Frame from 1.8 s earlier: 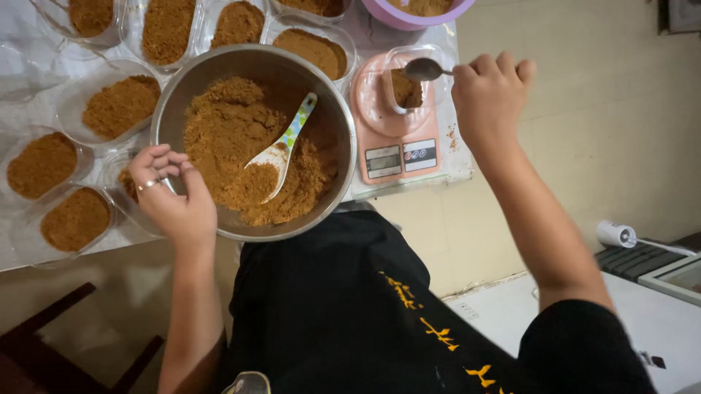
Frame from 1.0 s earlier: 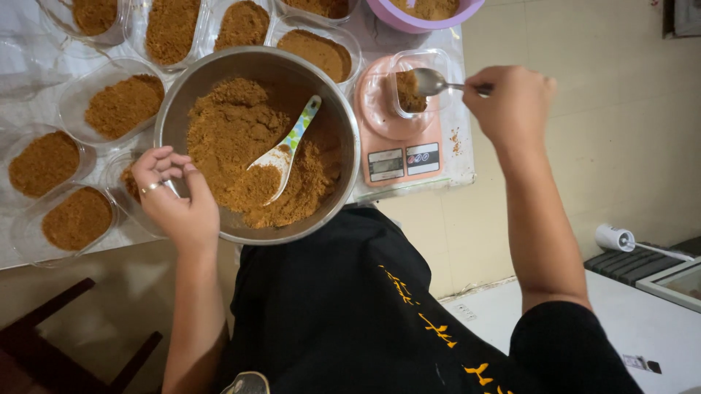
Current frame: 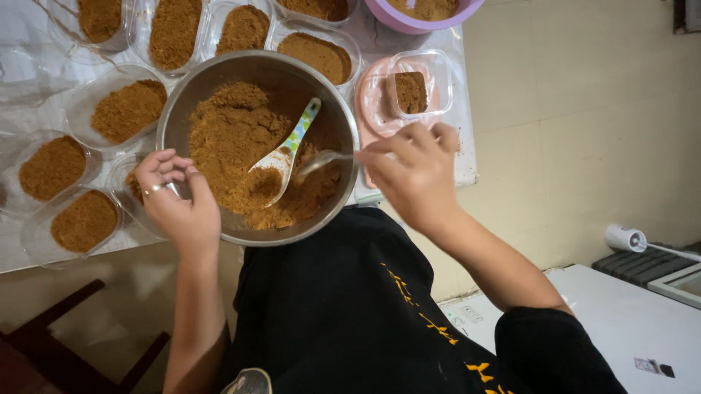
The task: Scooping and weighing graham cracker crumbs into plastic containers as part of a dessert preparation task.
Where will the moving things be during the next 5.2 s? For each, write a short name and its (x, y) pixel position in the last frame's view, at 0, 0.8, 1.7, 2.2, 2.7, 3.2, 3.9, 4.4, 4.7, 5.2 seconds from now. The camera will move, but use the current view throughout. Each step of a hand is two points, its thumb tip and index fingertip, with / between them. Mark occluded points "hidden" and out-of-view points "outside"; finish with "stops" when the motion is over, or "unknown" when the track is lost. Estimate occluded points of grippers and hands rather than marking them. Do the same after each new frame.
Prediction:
metal spoon: (332, 156) (263, 192) stops
square clear plastic cup with crumbs: (417, 86) (398, 94) (27, 200) outside outside outside outside (68, 158) (19, 181) (89, 160)
left hand: (190, 168)/(172, 157) (178, 187)/(149, 171) outside outside outside outside outside outside/(33, 125) outside outside/(96, 79)
right hand: (375, 161)/(373, 154) (392, 136)/(405, 115) (90, 229)/(65, 232) outside outside outside unknown

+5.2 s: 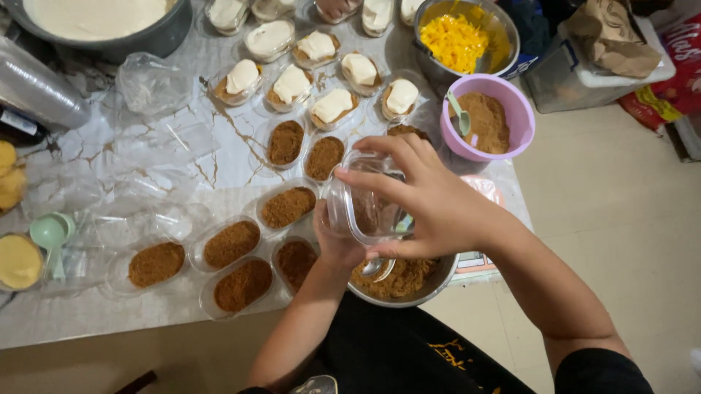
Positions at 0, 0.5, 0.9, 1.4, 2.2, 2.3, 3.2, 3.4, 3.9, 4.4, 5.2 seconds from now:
square clear plastic cup with crumbs: (346, 212) (341, 226) (333, 230) (336, 212) (334, 210) (331, 212) (330, 208) (329, 209) (332, 218) (333, 217) (336, 226)
empty square clear plastic cup: (373, 198) (353, 216) (341, 219) (343, 199) (331, 194) (329, 196) (320, 193) (319, 196) (308, 207) (307, 213) (312, 228)
left hand: (317, 196)/(366, 168) (313, 207)/(356, 183) (308, 207)/(347, 184) (308, 209)/(350, 177) (315, 181)/(343, 156) (313, 183)/(340, 152) (296, 199)/(342, 161) (297, 201)/(336, 164) (296, 202)/(324, 169) (301, 210)/(323, 177) (304, 204)/(326, 176)
right hand: (369, 255)/(340, 175) (342, 280)/(320, 197) (324, 270)/(312, 192) (328, 239)/(316, 171) (328, 236)/(298, 174) (326, 239)/(296, 177) (321, 233)/(292, 171) (315, 237)/(291, 175) (319, 235)/(278, 181) (323, 240)/(281, 183) (323, 259)/(288, 205)

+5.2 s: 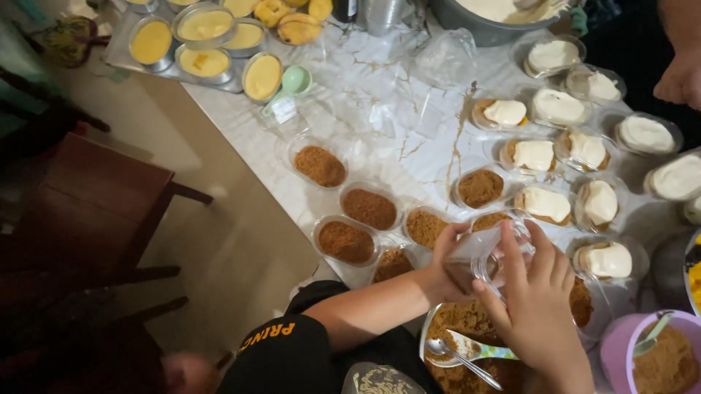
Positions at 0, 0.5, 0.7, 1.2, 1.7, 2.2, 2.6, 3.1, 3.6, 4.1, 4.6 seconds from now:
square clear plastic cup with crumbs: (471, 266) (482, 268) (471, 277) (456, 248) (433, 257) (445, 263) (452, 260) (474, 240) (434, 47) outside outside
empty square clear plastic cup: (498, 257) (518, 280) (517, 283) (546, 264) (501, 252) (502, 256) (519, 255) (604, 258) (542, 342) (510, 321) (496, 328)
left hand: (466, 226)/(511, 229) (496, 238)/(525, 278) (480, 236)/(511, 263) (448, 222)/(490, 223) (460, 207)/(490, 226) (475, 212)/(522, 227) (474, 218)/(506, 237) (483, 237)/(547, 195) (442, 64)/outside outside outside
right hand: (476, 283)/(505, 226) (509, 322)/(507, 251) (511, 326)/(505, 250) (505, 302)/(561, 224) (463, 294)/(505, 208) (448, 278)/(505, 211) (472, 275)/(531, 204) (573, 318)/(639, 183) (523, 378)/(586, 309) (497, 343)/(544, 284) (477, 342)/(524, 287)

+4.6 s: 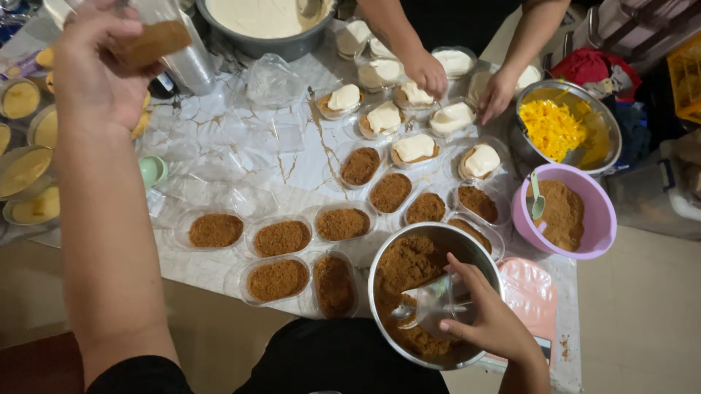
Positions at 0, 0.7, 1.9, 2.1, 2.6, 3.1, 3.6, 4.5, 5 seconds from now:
square clear plastic cup with crumbs: (151, 33) (302, 159) (311, 170) stops
empty square clear plastic cup: (446, 305) (446, 300) (443, 307) (441, 296) (446, 268) (561, 280) (550, 287) (560, 292) (560, 290)
left hand: (123, 31)/outside (308, 162)/(265, 143) (274, 200)/(258, 178) (241, 223)/(230, 210) (271, 228)/(273, 220) (351, 235)/(355, 230) (415, 260)/(419, 242) (402, 253)/(403, 238) (399, 254)/(395, 232)
right hand: (438, 328)/(449, 255) (436, 327)/(453, 254) (425, 326)/(446, 261) (423, 320)/(444, 258) (444, 290)/(484, 224) (536, 298)/(608, 267) (535, 309)/(557, 259) (561, 326)/(583, 271) (567, 319)/(577, 266)

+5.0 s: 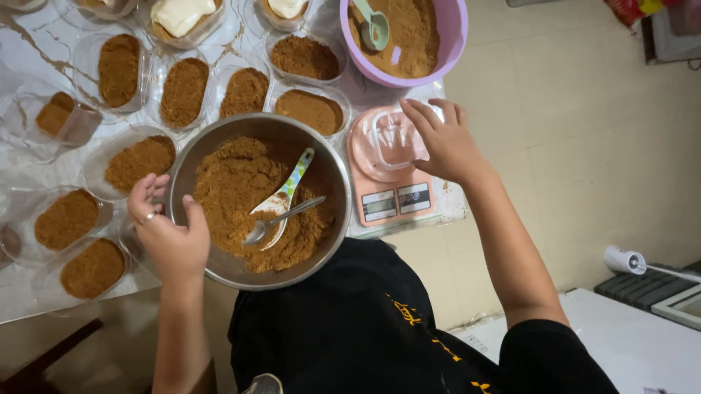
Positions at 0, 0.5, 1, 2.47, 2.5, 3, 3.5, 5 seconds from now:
empty square clear plastic cup: (399, 139) (404, 140) (402, 143) (441, 270) (441, 270) (431, 279) (188, 184) (237, 174)
left hand: (188, 199)/(152, 180) (191, 202)/(152, 180) (191, 203)/(155, 180) (386, 280)/(392, 270) (397, 288)/(401, 277) (398, 301)/(410, 295) (189, 248)/(199, 243) (231, 222)/(232, 216)
right hand: (417, 164)/(402, 103) (419, 168)/(408, 106) (411, 174)/(408, 109) (446, 277)/(456, 270) (447, 279)/(456, 272) (455, 315)/(460, 285) (417, 201)/(436, 172) (375, 236)/(374, 211)

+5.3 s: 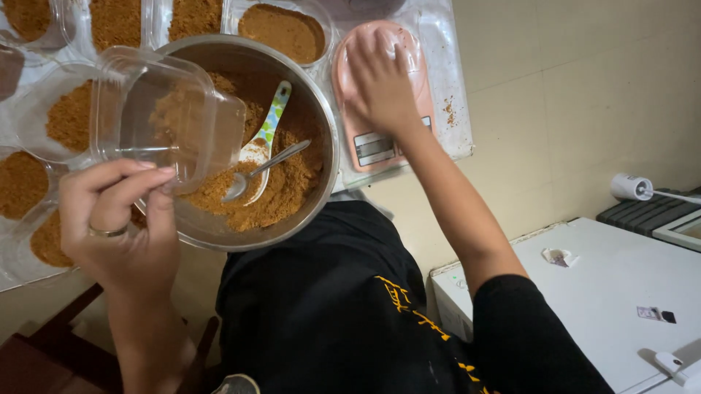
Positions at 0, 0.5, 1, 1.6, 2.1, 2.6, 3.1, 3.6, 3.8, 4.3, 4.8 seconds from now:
empty square clear plastic cup: (164, 120) (126, 144) (151, 134) (153, 135) (149, 128) (153, 134) (160, 131) (164, 128) (166, 123) (181, 119) (186, 114)
left hand: (163, 182)/(167, 182) (126, 205)/(125, 206) (151, 196)/(152, 190) (155, 199)/(153, 195) (148, 203)/(148, 196) (148, 205)/(151, 194) (153, 190)/(155, 187) (157, 186)/(158, 178) (159, 179)/(158, 172) (178, 171)/(176, 166) (181, 174)/(183, 170)
right hand: (343, 96)/(346, 49) (485, 73)/(506, 57) (481, 120)/(507, 97) (438, 135)/(466, 114) (353, 209)/(341, 183) (343, 217)/(328, 206) (464, 98)/(470, 78) (329, 120)/(331, 69) (340, 161)/(332, 125) (325, 83)/(349, 33) (358, 64)/(377, 25)

